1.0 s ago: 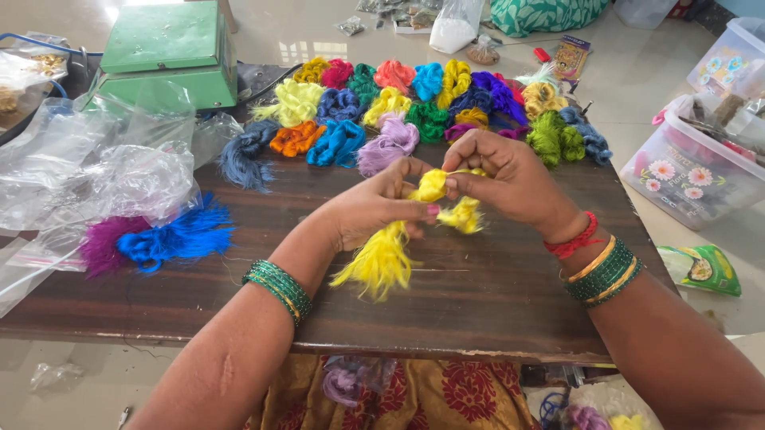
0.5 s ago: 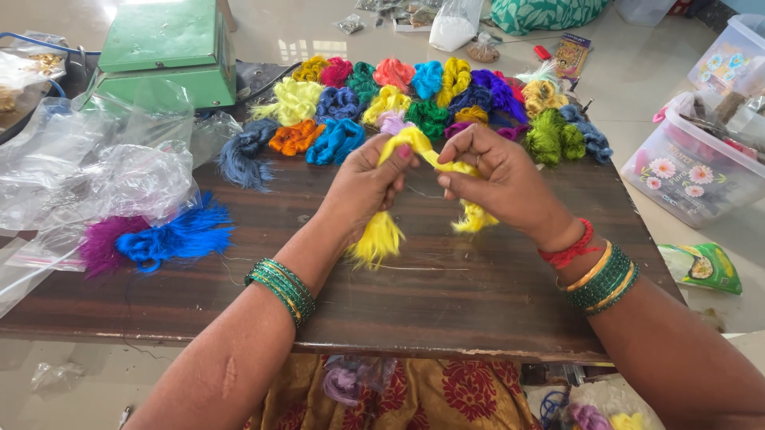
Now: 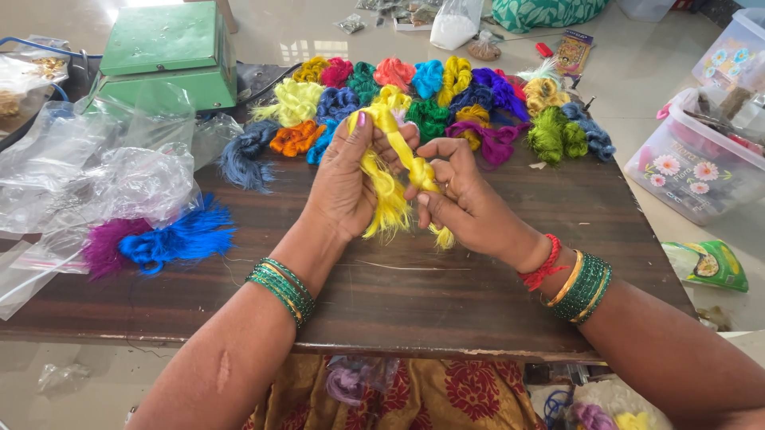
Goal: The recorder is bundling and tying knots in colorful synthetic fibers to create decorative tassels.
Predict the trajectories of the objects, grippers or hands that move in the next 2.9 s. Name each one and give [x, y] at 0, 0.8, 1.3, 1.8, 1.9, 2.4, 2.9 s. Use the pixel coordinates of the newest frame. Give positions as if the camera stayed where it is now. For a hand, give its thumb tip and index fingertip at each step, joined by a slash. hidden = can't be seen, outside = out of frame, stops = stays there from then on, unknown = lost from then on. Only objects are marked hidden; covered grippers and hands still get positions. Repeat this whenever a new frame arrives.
yellow fiber bundle: [394, 161] [363, 169] [382, 187] [406, 216] [409, 216] [324, 148] [238, 183]
left hand: [360, 116]/[383, 117] [323, 103]/[329, 99] [387, 127]/[385, 121] [426, 166]/[430, 177] [427, 169]/[433, 179] [336, 156]/[316, 129] [275, 170]/[265, 153]
right hand: [424, 199]/[418, 158] [413, 219]/[406, 195] [437, 219]/[418, 224] [423, 210]/[422, 203] [426, 207]/[425, 199] [437, 194]/[421, 175] [430, 193]/[444, 123]

